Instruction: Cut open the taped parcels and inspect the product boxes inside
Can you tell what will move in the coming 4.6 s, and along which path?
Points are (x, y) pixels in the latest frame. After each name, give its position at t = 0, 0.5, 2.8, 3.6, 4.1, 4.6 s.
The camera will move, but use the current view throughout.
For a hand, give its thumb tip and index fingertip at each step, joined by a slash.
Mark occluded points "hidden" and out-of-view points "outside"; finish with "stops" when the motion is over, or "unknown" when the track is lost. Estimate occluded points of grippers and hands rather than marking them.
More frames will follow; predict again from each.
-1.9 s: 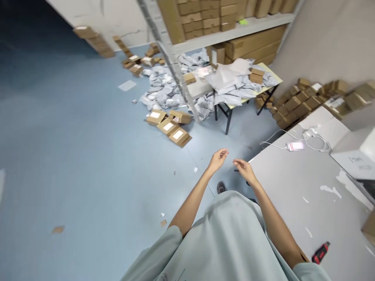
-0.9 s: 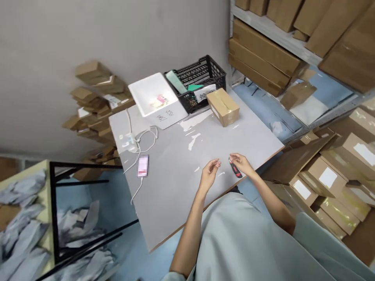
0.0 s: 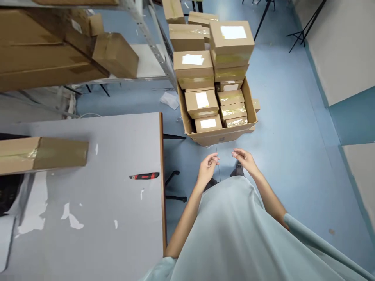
wide taped cardboard parcel: hidden (272, 93) (267, 111) (245, 183) (137, 258) outside
left hand: (217, 157)/(218, 155) (275, 138)/(271, 139) (270, 121)/(270, 122) (249, 184)/(238, 188) (173, 238)/(171, 238) (138, 251)/(133, 255)
right hand: (232, 154)/(232, 151) (279, 132)/(276, 131) unknown

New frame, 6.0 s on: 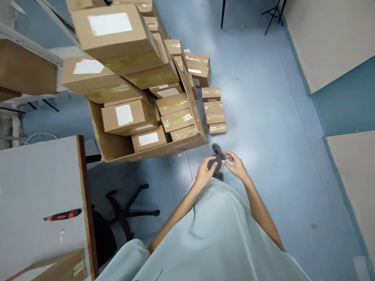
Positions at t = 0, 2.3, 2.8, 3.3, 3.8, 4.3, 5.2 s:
small taped cardboard parcel: (217, 128) hidden (201, 160) (130, 195) (71, 234) (65, 239) (31, 259)

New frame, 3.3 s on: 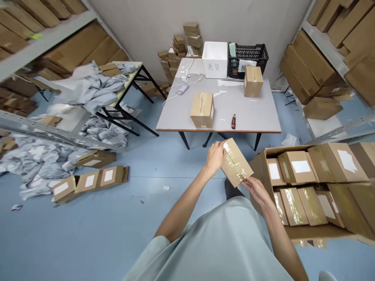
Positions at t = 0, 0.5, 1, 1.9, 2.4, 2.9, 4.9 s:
small taped cardboard parcel: (236, 162) (222, 123) (217, 116) (216, 111) stops
long taped cardboard parcel: (281, 228) (281, 228) (281, 228) (281, 228) (281, 228) (281, 228) outside
left hand: (223, 149)/(226, 143) (214, 106)/(219, 103) (213, 98)/(217, 98) (239, 194)/(241, 197) (277, 263)/(278, 266) (321, 276)/(320, 274) (333, 269)/(327, 266)
right hand: (244, 175)/(244, 178) (224, 127)/(225, 131) (215, 114)/(215, 115) (241, 199)/(241, 195) outside outside outside

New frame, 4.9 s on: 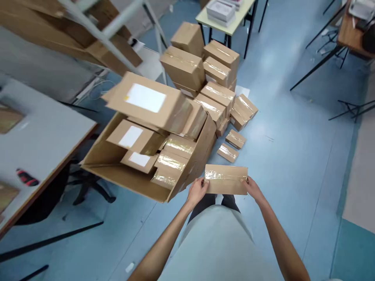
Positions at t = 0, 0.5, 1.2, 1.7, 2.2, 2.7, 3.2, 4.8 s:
long taped cardboard parcel: (226, 180) (129, 241) outside outside outside outside outside outside
left hand: (206, 180)/(207, 181) outside outside outside outside outside (18, 273)/(37, 269) (223, 157)/(224, 156)
right hand: (240, 179)/(239, 177) (115, 269)/(140, 226) outside outside outside outside outside/(46, 270) (243, 164)/(243, 163)

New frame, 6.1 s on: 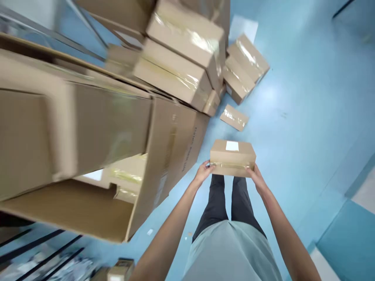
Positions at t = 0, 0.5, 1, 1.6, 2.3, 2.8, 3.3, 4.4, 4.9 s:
long taped cardboard parcel with white label: (233, 158) (183, 279) outside outside hidden outside outside outside hidden
left hand: (216, 166)/(215, 161) outside outside outside unknown
right hand: (246, 165)/(246, 159) outside/(222, 249) unknown

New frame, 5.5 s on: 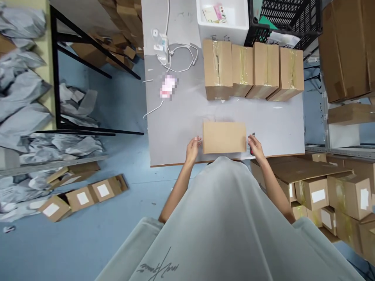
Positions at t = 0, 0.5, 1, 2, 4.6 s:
left hand: (196, 137)/(200, 137) (206, 154)/(205, 147) (203, 144)/(201, 140) (207, 152)/(207, 146) (207, 144)/(207, 140)
right hand: (246, 138)/(246, 135) (240, 152)/(239, 149) (249, 140)/(247, 135) (244, 147)/(240, 139) (244, 141)/(241, 137)

